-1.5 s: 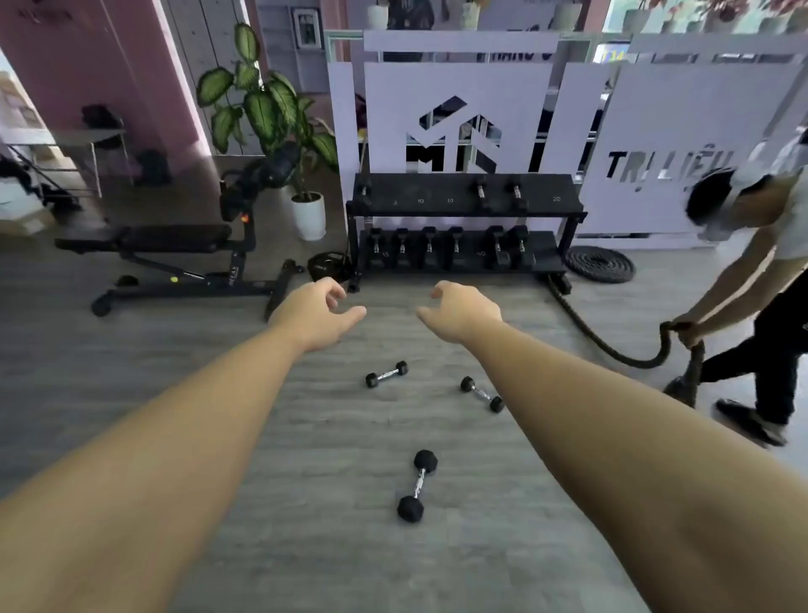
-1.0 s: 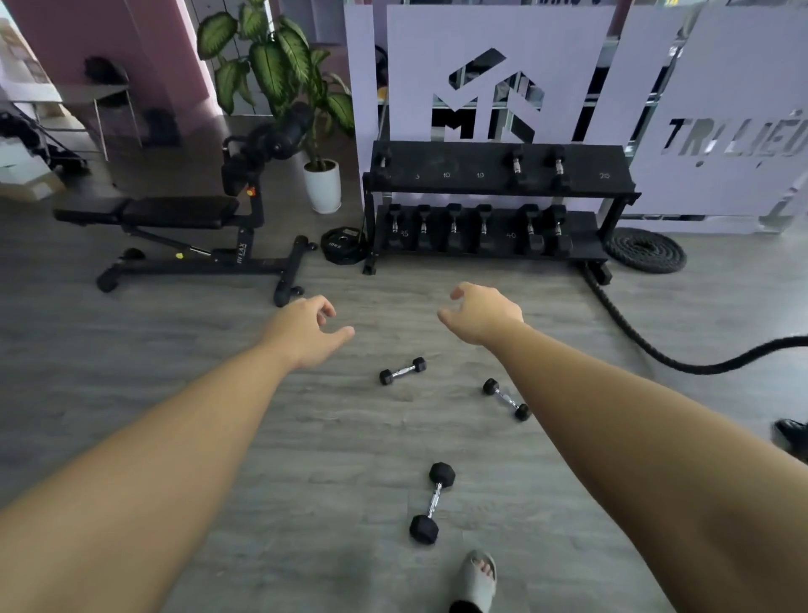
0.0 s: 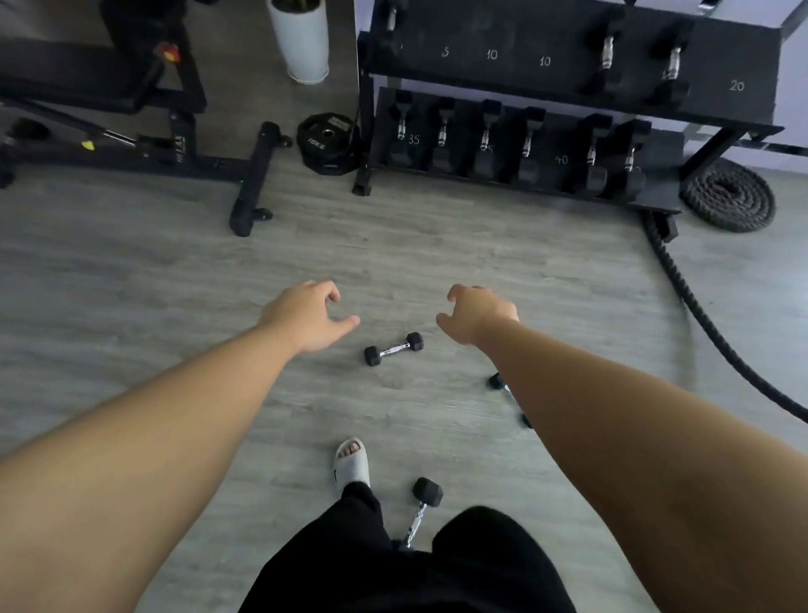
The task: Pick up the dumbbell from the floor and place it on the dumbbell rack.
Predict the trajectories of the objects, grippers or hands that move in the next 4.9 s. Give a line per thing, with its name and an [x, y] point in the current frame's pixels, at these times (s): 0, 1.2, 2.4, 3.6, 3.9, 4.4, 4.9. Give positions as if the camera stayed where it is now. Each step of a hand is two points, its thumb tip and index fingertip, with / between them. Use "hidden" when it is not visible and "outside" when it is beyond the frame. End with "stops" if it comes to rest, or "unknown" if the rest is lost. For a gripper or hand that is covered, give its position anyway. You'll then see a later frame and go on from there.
small black hex dumbbell: [394, 349] [393, 344] [381, 207] [437, 1] [442, 17] [448, 40] [442, 43]
left hand: [360, 312]/[339, 297] [381, 335]/[367, 337] [368, 183]/[357, 171] outside outside [451, 11]/[463, 2] [443, 21]/[456, 13]
right hand: [442, 310]/[451, 297] [406, 330]/[412, 328] [406, 198]/[412, 201] [439, 15]/[449, 35] [442, 28]/[450, 48] [450, 48]/[457, 65] [446, 45]/[452, 56]

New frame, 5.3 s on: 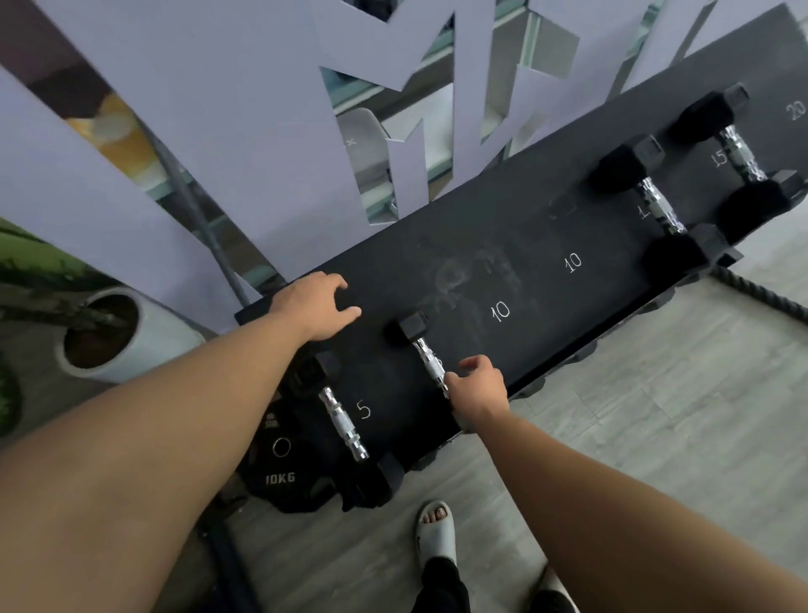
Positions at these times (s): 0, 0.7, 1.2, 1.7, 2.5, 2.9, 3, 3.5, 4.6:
medium black hex dumbbell: [343, 423] [342, 423] [351, 417] [354, 418] [425, 342] [512, 283] [529, 271] [582, 266] [589, 260]
left hand: [362, 309]/[344, 286] [323, 388]/[305, 352] [327, 399]/[317, 351] [317, 400]/[326, 346] [400, 318]/[400, 247] [504, 251]/[497, 196] [522, 240]/[515, 189] [574, 234]/[571, 194] [567, 225]/[555, 198]
right hand: [449, 374]/[461, 365] [400, 458]/[416, 444] [355, 447]/[397, 453] [353, 452]/[393, 456] [437, 377]/[484, 373] [534, 301]/[564, 307] [552, 290]/[579, 296] [605, 285]/[644, 299] [612, 276]/[638, 287]

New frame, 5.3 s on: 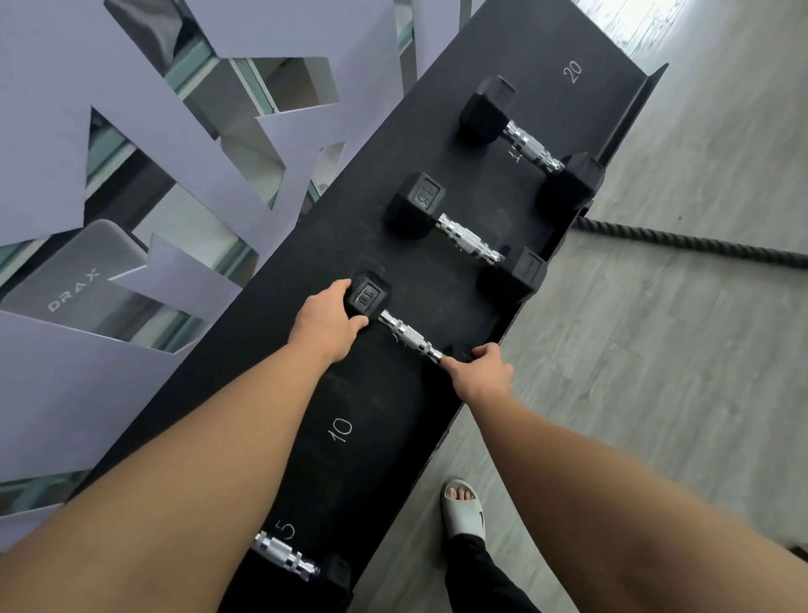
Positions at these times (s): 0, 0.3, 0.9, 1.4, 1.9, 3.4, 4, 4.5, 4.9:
small black hex dumbbell: [781, 569] [781, 569] [781, 569] [781, 569] [781, 569] [795, 573] [766, 580] outside outside
left hand: [362, 321]/[344, 280] [353, 374]/[338, 333] outside/[478, 566] outside outside outside/[770, 563] [764, 598]/[738, 569] outside outside
right hand: [443, 358]/[472, 355] [471, 381]/[500, 366] outside outside outside outside [806, 596]/outside outside outside

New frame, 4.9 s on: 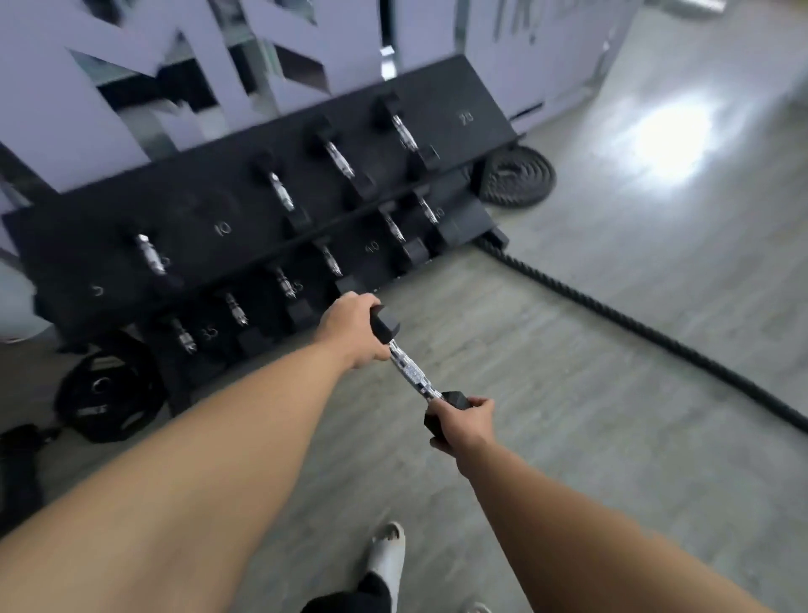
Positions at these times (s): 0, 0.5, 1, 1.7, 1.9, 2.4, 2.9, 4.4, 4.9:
small black hex dumbbell: [412, 370] [199, 272] [125, 250] [64, 280] [81, 292] [96, 295] [95, 302] stops
left hand: [392, 353]/[381, 310] [154, 235]/[155, 187] [84, 208]/[85, 170] [22, 245]/[32, 218] [43, 258]/[51, 235] [65, 260]/[71, 240] [35, 190]/[53, 186] outside outside
right hand: [428, 405]/[460, 403] [200, 307]/[246, 320] [128, 278]/[176, 288] [52, 298]/[95, 309] [67, 307]/[105, 318] [89, 309]/[114, 313] [98, 240]/[119, 243] outside outside

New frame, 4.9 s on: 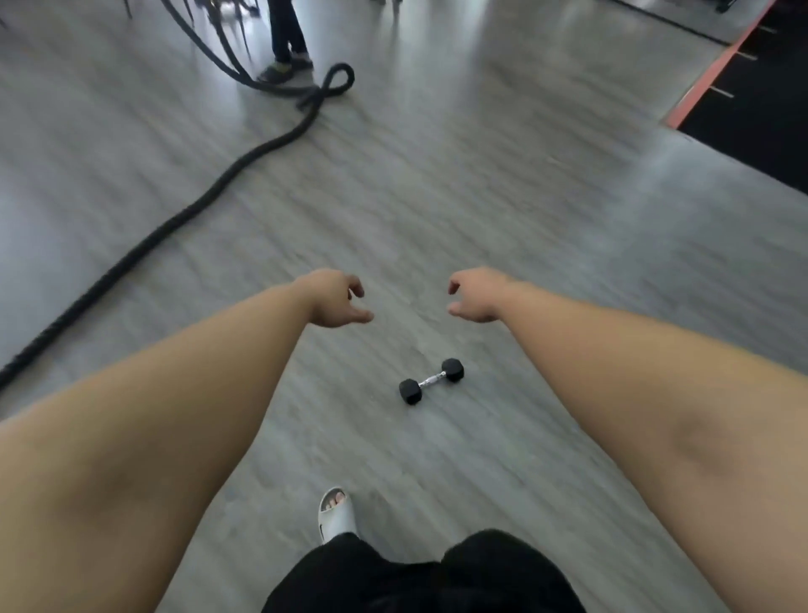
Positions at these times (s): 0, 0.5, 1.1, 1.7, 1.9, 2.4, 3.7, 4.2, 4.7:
medium black hex dumbbell: [432, 380] [432, 380] [433, 377] [428, 390] [410, 384] [305, 360] outside outside outside
left hand: [377, 311]/[360, 292] [424, 299]/[403, 298] [424, 369]/[404, 371] [419, 389]/[403, 383] [399, 383]/[382, 376] [276, 367]/[230, 356] unknown
right hand: [451, 304]/[453, 291] [471, 290]/[468, 286] [455, 356]/[457, 351] [440, 375]/[449, 364] [425, 367]/[434, 355] [327, 343]/[337, 337] outside outside outside

